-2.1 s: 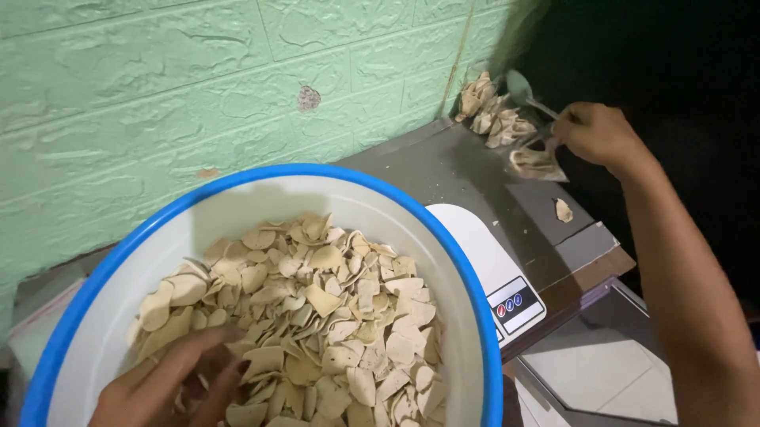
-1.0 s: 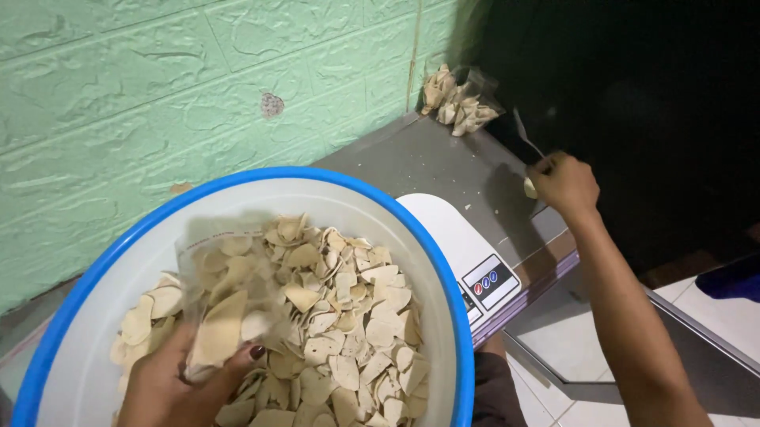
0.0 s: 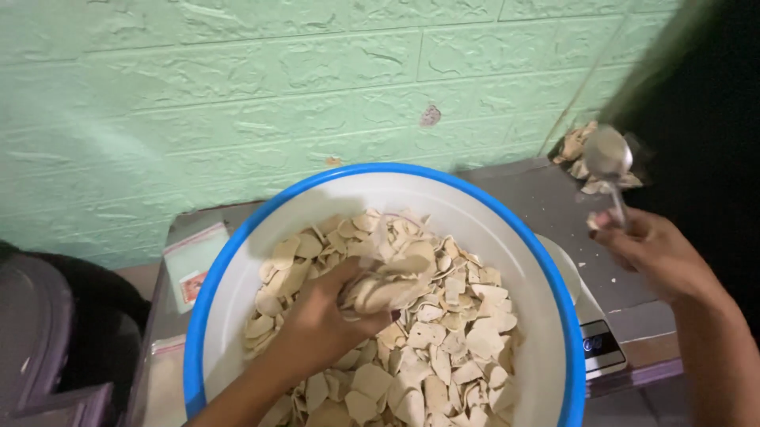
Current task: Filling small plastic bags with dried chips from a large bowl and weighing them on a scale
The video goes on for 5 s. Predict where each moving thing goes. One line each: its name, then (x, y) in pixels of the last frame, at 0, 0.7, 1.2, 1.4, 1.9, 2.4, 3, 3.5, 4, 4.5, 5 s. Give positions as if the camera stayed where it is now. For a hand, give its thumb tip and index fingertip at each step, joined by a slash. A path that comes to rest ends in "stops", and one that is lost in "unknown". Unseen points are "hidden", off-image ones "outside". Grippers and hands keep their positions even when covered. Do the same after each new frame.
metal spoon: (613, 180) (408, 167) (434, 200) (421, 233) (428, 235) (435, 220) (418, 228) (388, 202) (403, 170) (436, 163) (704, 88)
small clear plastic bag of chips: (389, 275) (384, 264) (370, 259) (366, 257) (367, 259) (363, 252) (371, 259) (364, 262) (356, 254) (367, 260) (619, 175)
left hand: (392, 316)/(386, 270) (399, 308)/(383, 262) (388, 297)/(363, 251) (384, 296)/(371, 266) (385, 296)/(366, 265) (371, 286)/(361, 267) (384, 305)/(364, 268) (384, 297)/(367, 260) (376, 288)/(367, 258) (375, 304)/(368, 250) (366, 301)/(368, 267)
right hand: (599, 233)/(593, 227) (435, 210)/(427, 207) (496, 191)/(503, 195) (476, 213)/(485, 224) (479, 220)/(479, 220) (508, 198)/(519, 201) (472, 198)/(496, 217) (447, 225)/(448, 221) (383, 252)/(379, 232) (429, 232)/(417, 232) (664, 142)/(662, 155)

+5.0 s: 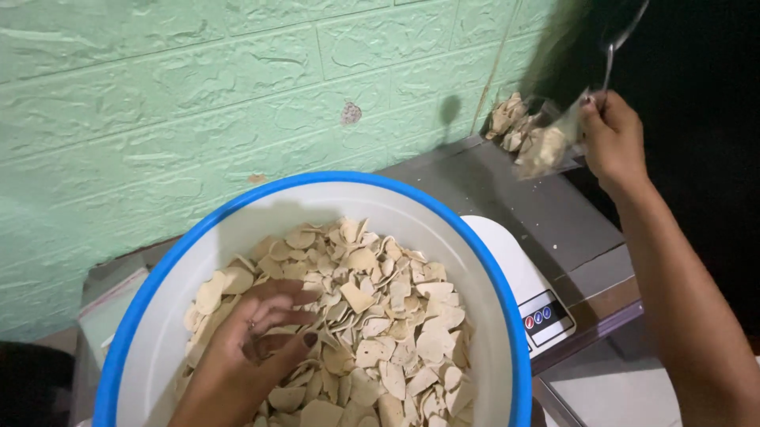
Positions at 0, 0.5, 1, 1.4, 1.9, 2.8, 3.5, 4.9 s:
metal spoon: (612, 47) (594, 99) (574, 97) (575, 91) (584, 81) (554, 92) (613, 72) (398, 375)
small clear plastic bag of chips: (550, 145) (562, 163) (553, 162) (551, 162) (553, 163) (543, 165) (551, 169) (551, 169)
left hand: (309, 334)/(306, 293) (297, 353)/(298, 307) (303, 352)/(303, 317) (306, 353)/(306, 318) (305, 354)/(306, 318) (306, 353)/(306, 319) (300, 359)/(307, 321) outside
right hand: (585, 105)/(585, 119) (583, 135)/(592, 143) (575, 139)/(585, 137) (572, 127)/(579, 129) (582, 116)/(590, 116) (560, 123)/(568, 119) (604, 109)/(608, 114) (434, 342)/(431, 331)

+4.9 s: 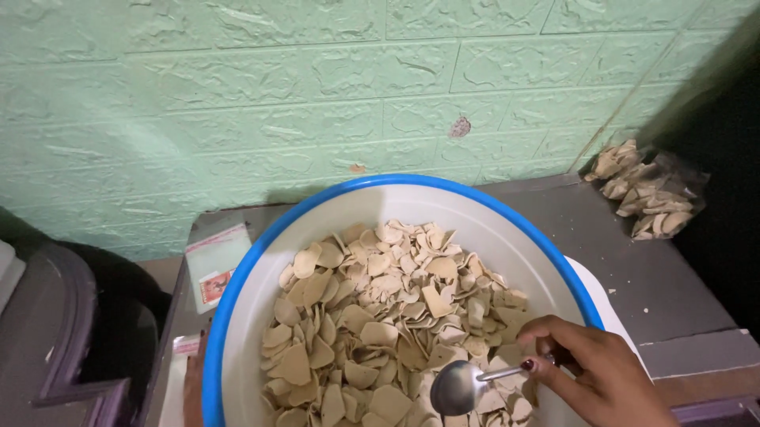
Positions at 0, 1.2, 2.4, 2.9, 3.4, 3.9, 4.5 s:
metal spoon: (481, 378) (488, 387) (443, 156) (413, 175) (389, 188) (380, 253) (391, 212)
small clear plastic bag: hidden (184, 353) (390, 229) (404, 238) (403, 249) (397, 253) (382, 240)
left hand: (209, 408)/(225, 392) (172, 386)/(164, 389) (359, 178)/(389, 190) (393, 262)/(397, 217) (391, 263)/(394, 222) (398, 282)/(403, 230) (361, 210)/(358, 201)
right hand: (527, 357)/(521, 347) (537, 365)/(529, 350) (425, 190)/(435, 200) (429, 198)/(439, 206) (419, 216)/(438, 200) (406, 262)/(397, 227) (413, 232)/(406, 198)

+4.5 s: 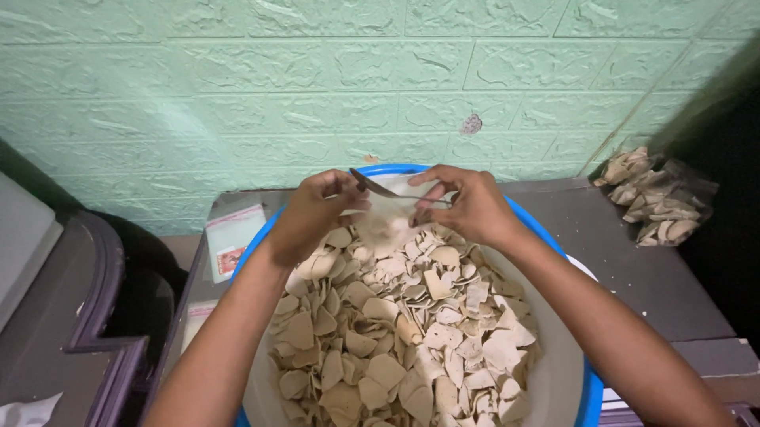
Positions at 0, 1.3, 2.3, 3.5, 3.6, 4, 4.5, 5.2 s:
metal spoon: (394, 196) (395, 208) (416, 145) (469, 292) (466, 298) (465, 335) (472, 308) (426, 238)
small clear plastic bag: (384, 222) (386, 239) (392, 240) (392, 265) (390, 266) (383, 267) (382, 273) (390, 280)
left hand: (366, 192)/(364, 184) (390, 260)/(391, 209) (395, 261)/(391, 201) (392, 266)/(384, 257) (391, 262)/(383, 257) (388, 255)/(386, 255) (389, 257)/(393, 264) (403, 264)/(410, 272)
right hand: (413, 215)/(409, 184) (412, 227)/(412, 212) (465, 162)/(453, 164) (510, 279)/(504, 280) (506, 285)/(503, 289) (497, 315)/(490, 320) (500, 288)/(504, 291) (448, 225)/(457, 217)

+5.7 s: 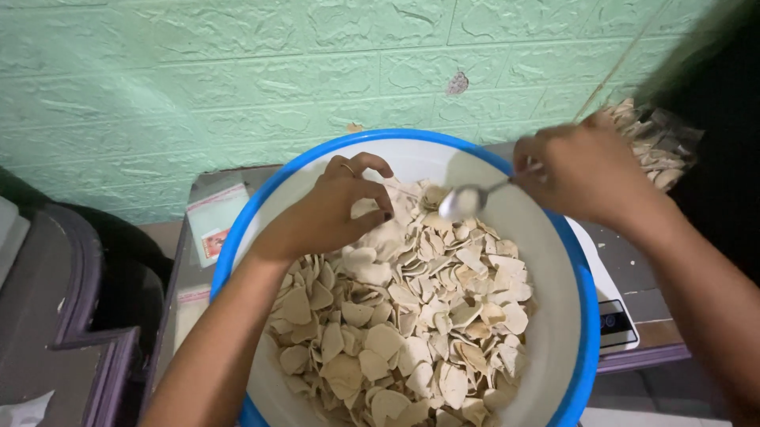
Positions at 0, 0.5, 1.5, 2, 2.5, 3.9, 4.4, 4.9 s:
metal spoon: (484, 192) (457, 236) (444, 260) (432, 278) (434, 268) (444, 170) (440, 181) (435, 144)
right hand: (514, 180)/(521, 175) (485, 223)/(493, 218) (472, 245)/(477, 243) (456, 261)/(460, 258) (462, 255)/(462, 247) (465, 158)/(484, 154) (467, 166)/(479, 163) (470, 140)/(483, 135)

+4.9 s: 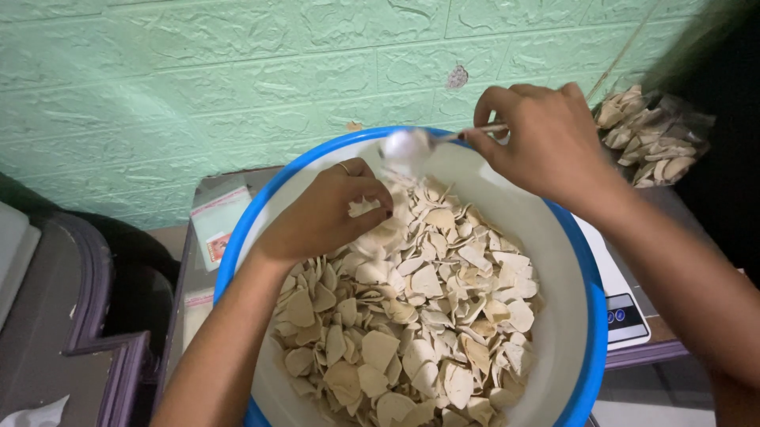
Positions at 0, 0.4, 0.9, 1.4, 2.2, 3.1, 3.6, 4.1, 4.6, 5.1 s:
metal spoon: (433, 140) (417, 113) (412, 103) (451, 148) (460, 248) (448, 223) (433, 230) (453, 254) (427, 238) (448, 253)
small clear plastic bag: (384, 228) (394, 221) (400, 201) (390, 204) (387, 201) stops
right hand: (469, 135)/(482, 129) (426, 164)/(440, 172) (423, 166)/(426, 169) (490, 142)/(497, 175) (483, 233)/(506, 228) (473, 211)/(490, 208) (462, 218)/(480, 219) (473, 235)/(495, 225) (457, 229)/(471, 221) (471, 242)/(490, 232)

